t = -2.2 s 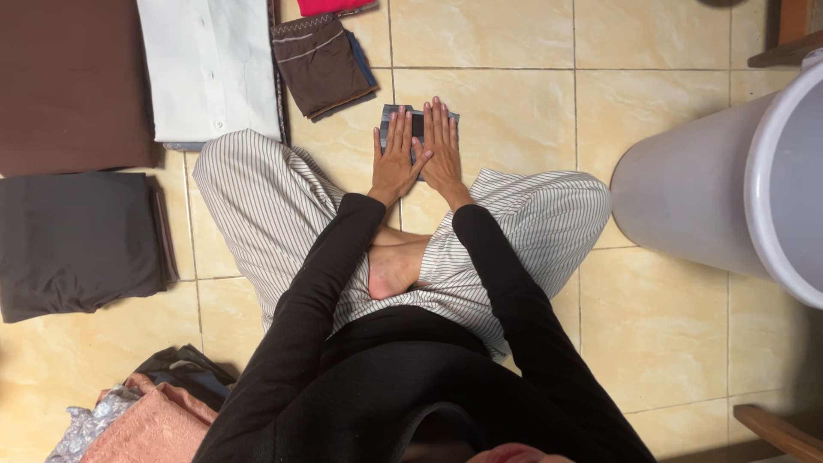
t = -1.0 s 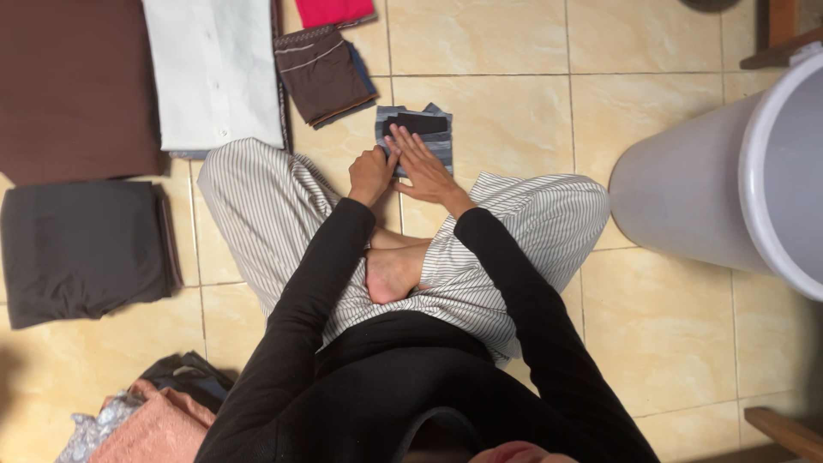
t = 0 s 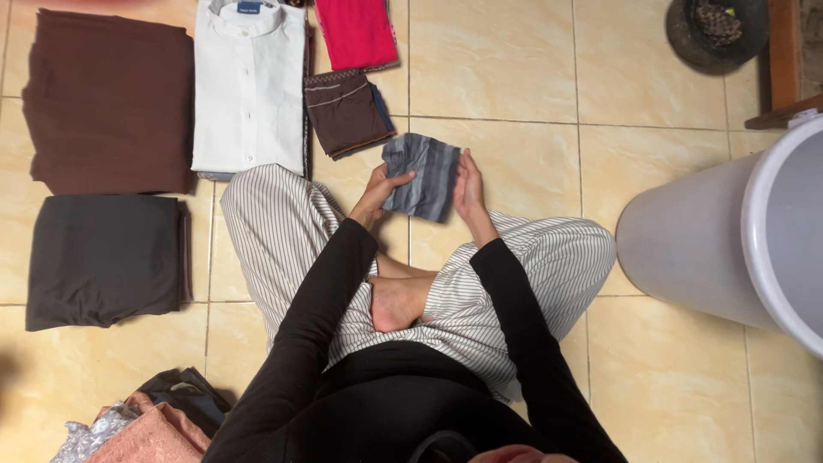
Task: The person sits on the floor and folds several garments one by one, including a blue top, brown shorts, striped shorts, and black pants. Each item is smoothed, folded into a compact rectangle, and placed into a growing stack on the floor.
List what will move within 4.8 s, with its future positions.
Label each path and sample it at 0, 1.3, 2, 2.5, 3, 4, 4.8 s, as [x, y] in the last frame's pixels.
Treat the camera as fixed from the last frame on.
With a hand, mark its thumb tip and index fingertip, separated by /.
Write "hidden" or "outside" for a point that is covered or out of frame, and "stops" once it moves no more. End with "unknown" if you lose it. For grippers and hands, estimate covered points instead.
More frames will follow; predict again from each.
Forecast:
grey-blue striped shorts: [420, 176] [358, 116] [348, 101] stops
small black speckled pants: hidden hidden [776, 293] [811, 272] [721, 283] [581, 187] [527, 165]
pale lavender plastic bucket: [733, 235] outside outside outside outside [802, 196] [802, 196]
left hand: [412, 171]/[411, 161] [356, 120]/[333, 98] [712, 237]/outside [705, 244]/[736, 257] [744, 265]/[770, 273] [440, 196]/[435, 174] [421, 183]/[423, 181]
right hand: [470, 151]/[449, 151] [737, 191]/[761, 180] [735, 248]/[731, 246] [692, 272]/[688, 277] [712, 249]/[708, 247] [613, 149]/[602, 125] [482, 171]/[478, 161]

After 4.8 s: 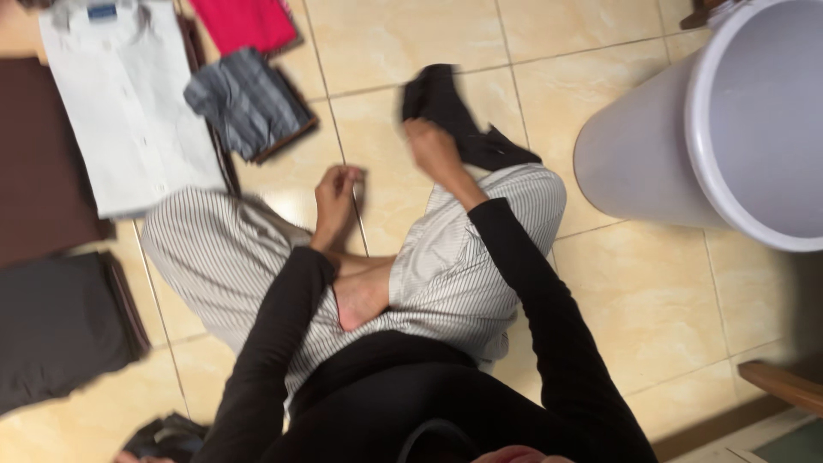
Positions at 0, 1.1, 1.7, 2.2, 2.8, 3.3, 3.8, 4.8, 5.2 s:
small black speckled pants: [460, 125] [402, 156] [420, 156] [406, 171] [421, 122] [416, 116] outside [428, 83] [415, 101]
left hand: [353, 172]/[355, 169] [343, 164]/[341, 166] [361, 190]/[364, 175] [355, 182]/[364, 156] [306, 96]/[327, 54] [338, 2]/outside outside [386, 178]/[394, 150] [379, 179]/[376, 166]
right hand: [416, 141]/[409, 132] [469, 118]/[460, 107] [386, 158]/[376, 123] [413, 157]/[405, 145] [534, 59]/[564, 40] [530, 27]/[539, 14] [623, 28]/outside [542, 110]/[541, 94] [543, 96]/[547, 91]

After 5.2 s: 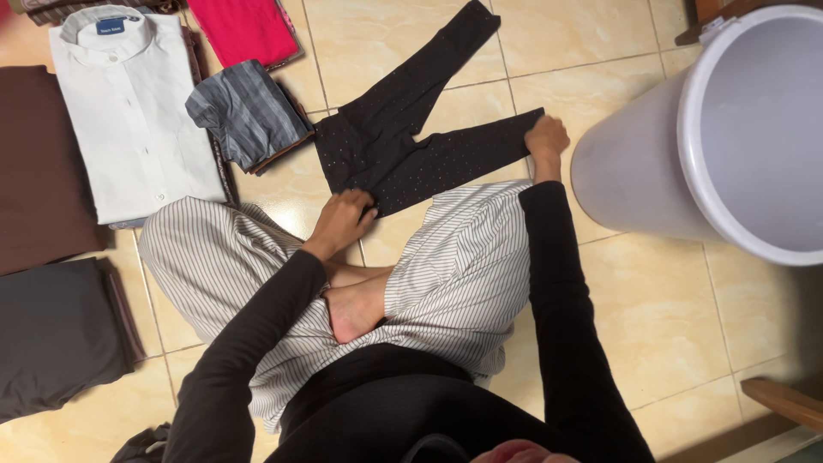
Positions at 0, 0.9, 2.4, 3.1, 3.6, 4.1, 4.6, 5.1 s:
small black speckled pants: [409, 135] [406, 113] [409, 148] [419, 134] [413, 139] [413, 142] [418, 139] [410, 138]
left hand: [373, 210]/[370, 198] [435, 145]/[431, 110] [362, 158]/[344, 127] [388, 205]/[394, 193] [394, 209]/[391, 192] [364, 169]/[353, 140] [366, 167]/[351, 138] [397, 197]/[393, 159]
right hand: [533, 128]/[537, 124] [468, 16]/outside [591, 164]/[591, 150] [549, 142]/[560, 148] [552, 147]/[570, 137] [386, 213]/[372, 183] [483, 159]/[508, 140] [413, 207]/[408, 172]

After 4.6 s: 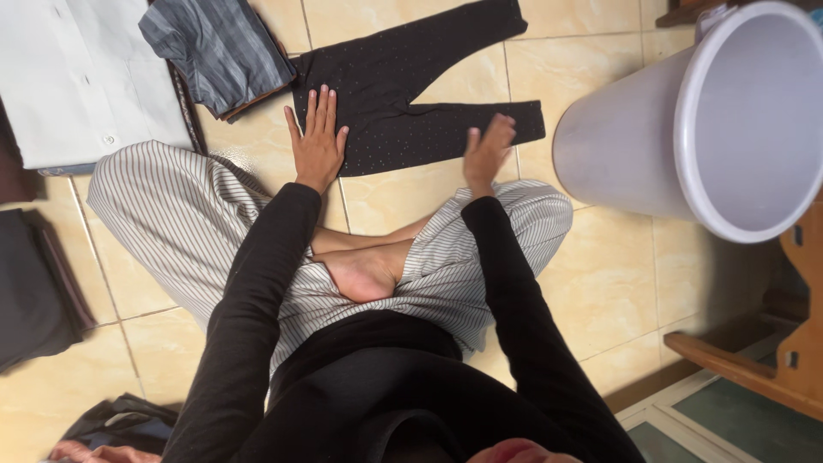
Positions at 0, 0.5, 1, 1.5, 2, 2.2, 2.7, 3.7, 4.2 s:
small black speckled pants: [403, 100] [396, 100] [398, 98] [400, 98] [397, 99] [390, 104] [399, 99] [388, 101] [381, 104]
left hand: [345, 128]/[330, 92] [379, 163]/[377, 121] [376, 165]/[368, 118] [377, 165]/[370, 120] [374, 166]/[366, 120] [371, 169]/[361, 123] [334, 87]/[309, 47] [332, 87]/[304, 44] [328, 87]/[300, 44]
right hand: [466, 129]/[493, 112] [392, 174]/[389, 136] [512, 110]/[545, 101] [405, 182]/[400, 141] [505, 120]/[537, 103] [510, 112]/[548, 101] [362, 89]/[358, 59] [365, 72]/[373, 28] [430, 20]/outside

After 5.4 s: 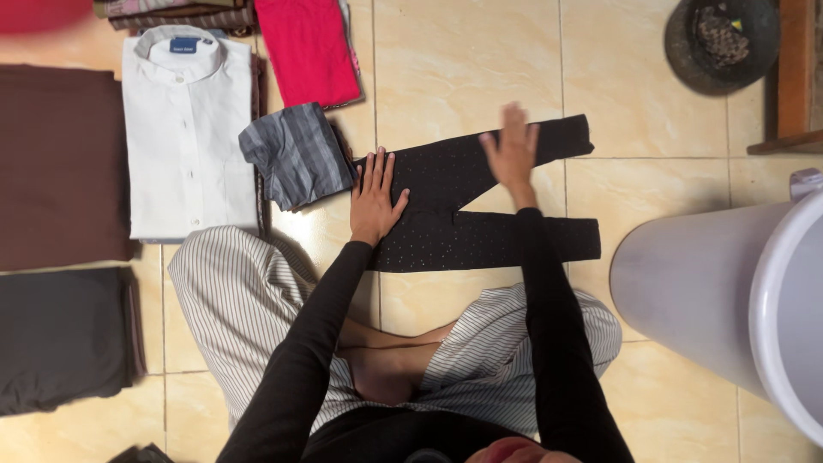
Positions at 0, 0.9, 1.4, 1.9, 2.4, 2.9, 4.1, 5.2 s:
small black speckled pants: [453, 206] [461, 203] [460, 200] [459, 198] [462, 201] [458, 223] [464, 218] [464, 207]
left hand: [406, 191]/[389, 154] [413, 188]/[395, 152] [412, 187]/[394, 150] [410, 271]/[417, 254] [395, 274]/[406, 265] [440, 263]/[439, 254] [450, 188]/[446, 179] [408, 143]/[405, 130]
right hand: [483, 135]/[508, 107] [409, 162]/[430, 124] [554, 133]/[586, 117] [587, 231]/[607, 223] [584, 247]/[597, 246] [604, 209]/[615, 201] [607, 161]/[618, 153] [608, 133]/[621, 133]

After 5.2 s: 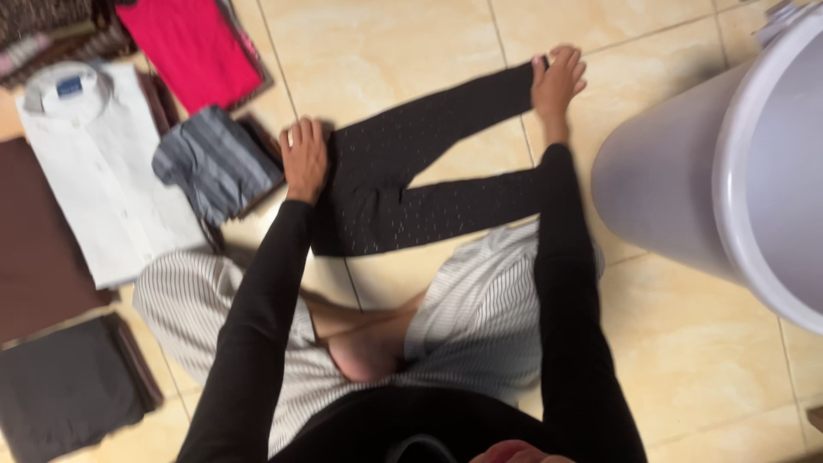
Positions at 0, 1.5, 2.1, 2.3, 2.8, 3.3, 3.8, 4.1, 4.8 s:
small black speckled pants: [405, 177] [394, 180] [394, 181] [387, 187] [382, 213] [414, 167] [405, 164] stops
left hand: [323, 130]/[316, 118] [350, 268]/[345, 257] [338, 264]/[341, 253] [335, 258]/[335, 243] [330, 264]/[337, 247] [299, 197]/[315, 199] [294, 213]/[284, 196] [310, 212]/[298, 193] [408, 215]/[412, 204]
right hand: [539, 52]/[554, 47] [538, 200]/[565, 182] [540, 197]/[556, 177] [553, 179]/[555, 158] [578, 213]/[575, 209] [537, 78]/[535, 85] [510, 87]/[522, 84] [511, 92]/[524, 80] [415, 129]/[411, 127]

